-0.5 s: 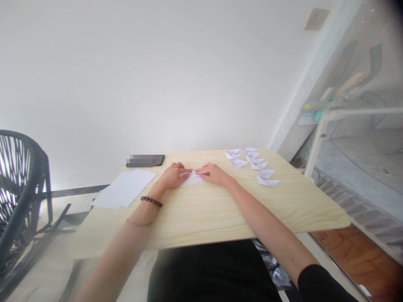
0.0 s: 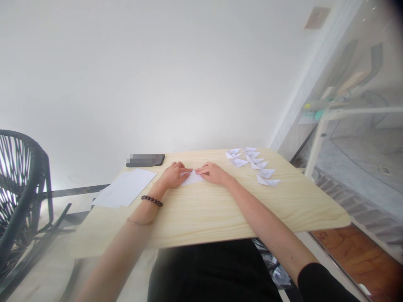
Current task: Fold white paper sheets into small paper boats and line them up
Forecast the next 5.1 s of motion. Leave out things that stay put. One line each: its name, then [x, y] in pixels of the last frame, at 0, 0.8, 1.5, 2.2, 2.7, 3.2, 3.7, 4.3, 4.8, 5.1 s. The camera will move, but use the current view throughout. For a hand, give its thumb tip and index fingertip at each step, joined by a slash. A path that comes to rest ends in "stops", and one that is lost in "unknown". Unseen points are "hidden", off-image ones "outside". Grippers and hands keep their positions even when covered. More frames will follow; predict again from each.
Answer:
right hand: [202, 174]/[195, 174] [201, 171]/[195, 173] [207, 171]/[204, 176] [198, 174]/[198, 177] [203, 174]/[206, 178] [200, 174]/[203, 178] [200, 172]/[204, 177] [202, 172]/[204, 177] stops

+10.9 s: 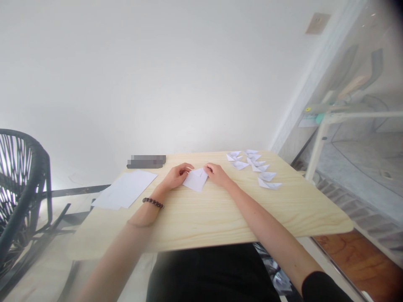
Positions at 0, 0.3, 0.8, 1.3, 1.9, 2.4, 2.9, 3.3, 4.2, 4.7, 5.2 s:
partly folded white paper: [196, 180] [198, 181] [200, 172] [197, 170] stops
right hand: [206, 168]/[206, 173] [206, 168]/[204, 170] [206, 170]/[203, 166] [204, 169]/[201, 168] [202, 173]/[202, 173] [204, 171]/[203, 173] [205, 170]/[205, 171] [204, 171]/[204, 173] [204, 170]/[208, 172] stops

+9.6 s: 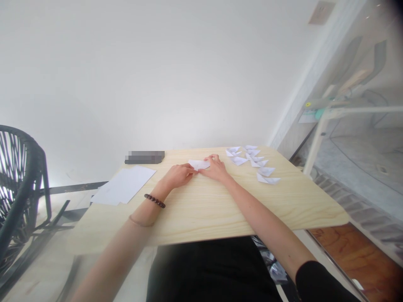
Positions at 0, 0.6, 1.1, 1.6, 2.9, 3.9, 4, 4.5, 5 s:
right hand: [200, 171]/[205, 161] [202, 170]/[205, 161] [200, 172]/[205, 161] [213, 166]/[205, 157] [204, 166]/[204, 162] [202, 169]/[203, 161] [201, 170]/[203, 161] [204, 167]/[204, 161] [201, 170]/[204, 161]

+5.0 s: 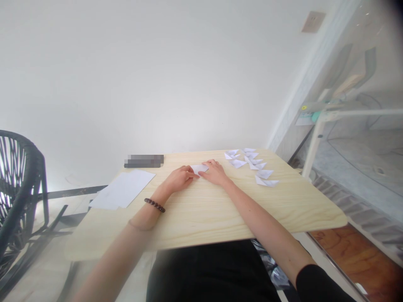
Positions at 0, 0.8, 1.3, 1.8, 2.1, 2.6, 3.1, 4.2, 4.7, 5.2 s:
left hand: [193, 178]/[200, 178] [193, 177]/[198, 175] [192, 176]/[192, 167] [193, 175]/[192, 169] [192, 175]/[194, 166] [193, 175]/[194, 172] [194, 176]/[197, 172] [194, 174]/[192, 176] [190, 174]/[190, 169] [190, 175]/[190, 169]
right hand: [201, 173]/[203, 164] [200, 173]/[202, 166] [198, 176]/[199, 166] [199, 176]/[199, 166] [198, 176]/[199, 167] [198, 176]/[199, 172] [199, 175]/[198, 172] [206, 170]/[206, 174] [203, 174]/[202, 172] [202, 174]/[201, 173]

